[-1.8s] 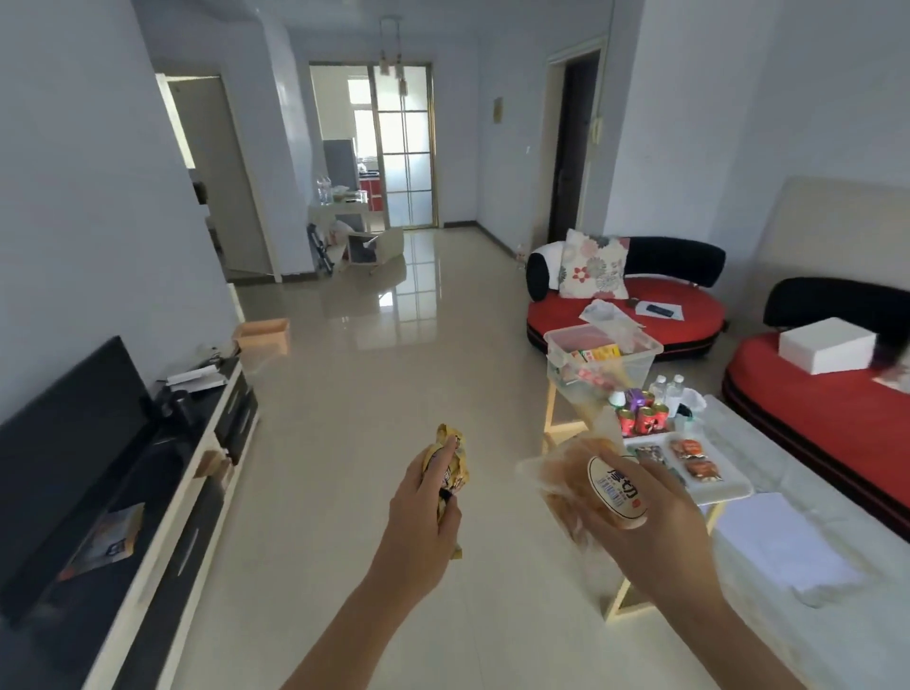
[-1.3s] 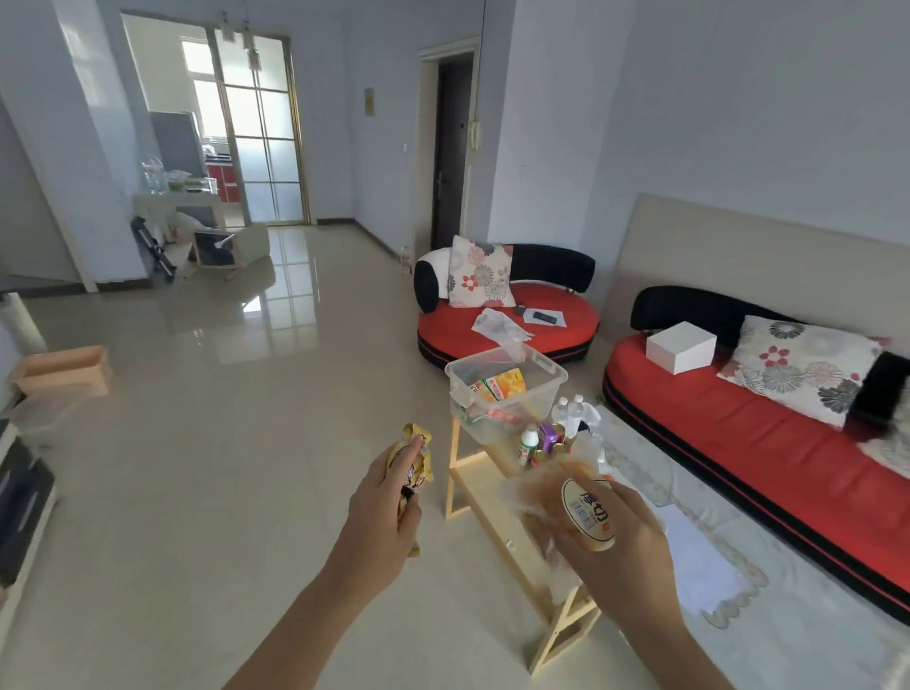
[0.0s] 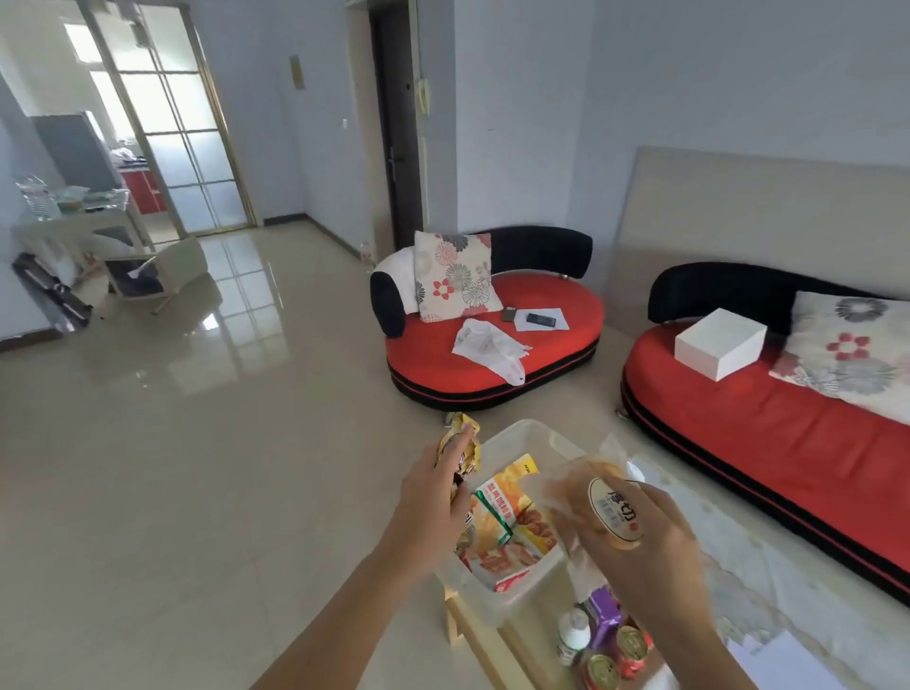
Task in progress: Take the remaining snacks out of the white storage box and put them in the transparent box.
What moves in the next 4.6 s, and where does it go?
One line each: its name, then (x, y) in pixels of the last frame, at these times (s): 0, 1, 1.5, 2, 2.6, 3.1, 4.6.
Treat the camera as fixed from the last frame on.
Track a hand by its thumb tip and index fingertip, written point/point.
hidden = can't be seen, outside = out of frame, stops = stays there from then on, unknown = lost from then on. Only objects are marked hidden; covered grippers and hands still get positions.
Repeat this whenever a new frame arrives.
yellow and black patterned snack packet: (459, 450) (476, 456) (469, 483) hidden hidden hidden hidden
clear-wrapped bread with oval label: (594, 509) (522, 516) (516, 533) (516, 533) (516, 533) hidden hidden
left hand: (464, 476)/(467, 418) (476, 471)/(496, 437) (471, 506)/(492, 454) (508, 517)/(540, 474) outside unknown
right hand: (575, 526)/(598, 481) (489, 484)/(529, 477) (482, 505)/(529, 502) (536, 545)/(606, 555) outside unknown

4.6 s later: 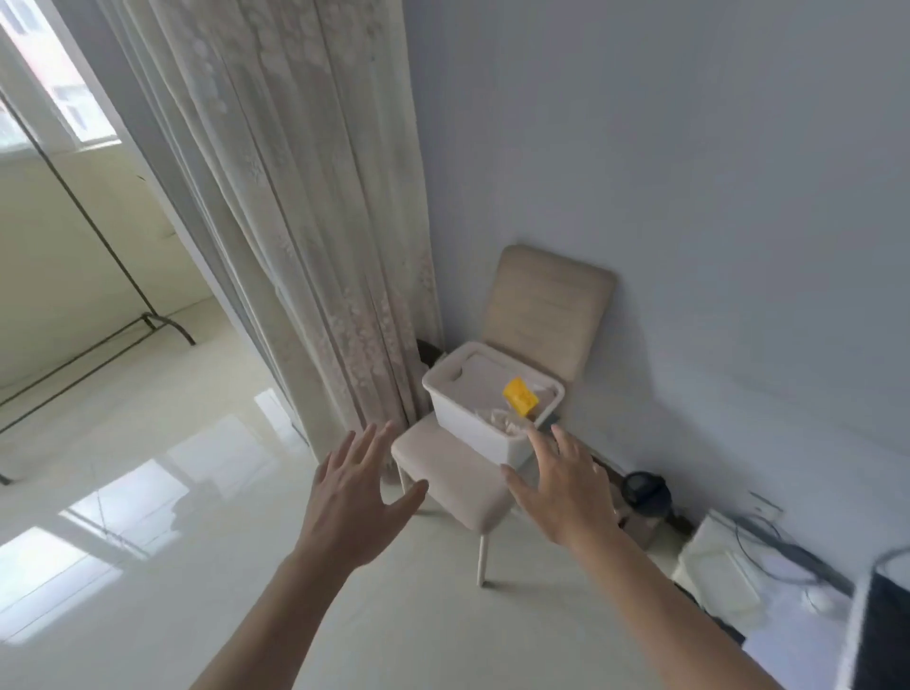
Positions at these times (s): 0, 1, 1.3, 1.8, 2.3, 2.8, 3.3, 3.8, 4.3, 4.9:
plain yellow snack packet: (520, 397) (520, 397) (520, 397) (520, 397) (524, 401) (528, 404) (528, 402) (525, 386) (525, 331) (552, 255)
clear-wrapped bun with white label: (502, 421) (502, 421) (502, 421) (502, 421) (502, 421) (496, 419) (495, 420) (496, 411) (508, 382) (572, 323)
left hand: (424, 479)/(391, 414) (478, 323)/(473, 299) (499, 327)/(500, 308) (510, 368)/(515, 356) (526, 404)/(531, 387) (532, 407)/(538, 393) (531, 405)/(538, 391) (528, 389)/(533, 374) (530, 335)/(534, 319) (563, 264)/(570, 239)
right hand: (505, 463)/(531, 422) (510, 342)/(538, 333) (519, 346)/(549, 343) (497, 386)/(519, 387) (488, 406)/(508, 408) (484, 408)/(502, 408) (487, 408)/(499, 413) (493, 404)/(503, 404) (499, 381)/(516, 372) (555, 316)/(579, 313)

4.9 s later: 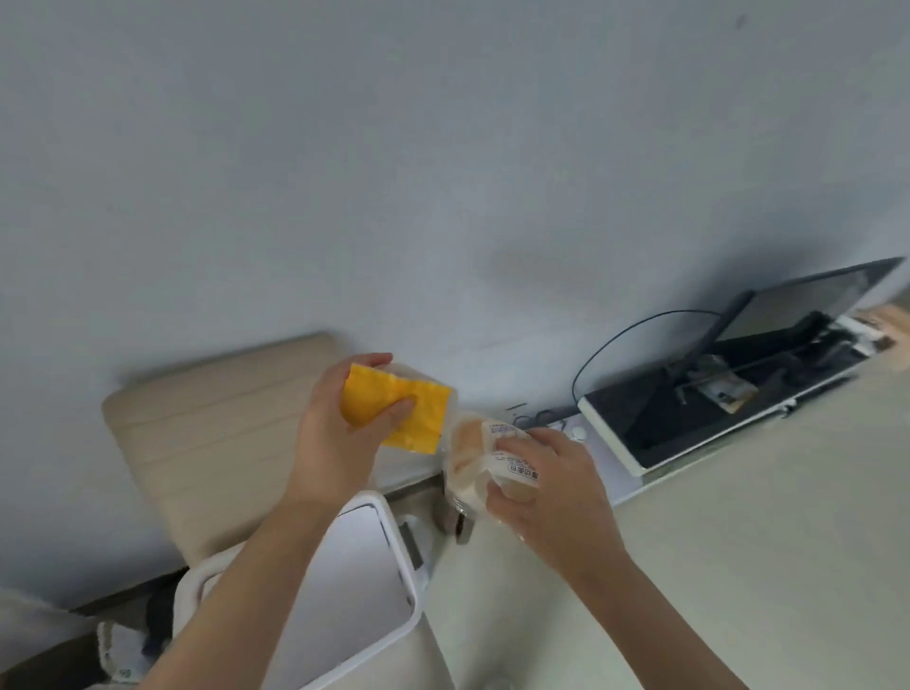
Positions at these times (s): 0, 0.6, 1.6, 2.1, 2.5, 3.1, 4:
plain yellow snack packet: (397, 408) outside outside outside hidden hidden hidden
clear-wrapped bun with white label: (488, 467) outside hidden hidden hidden hidden hidden
left hand: (406, 404)/(387, 361) outside outside unknown
right hand: (487, 486)/(493, 449) outside unknown

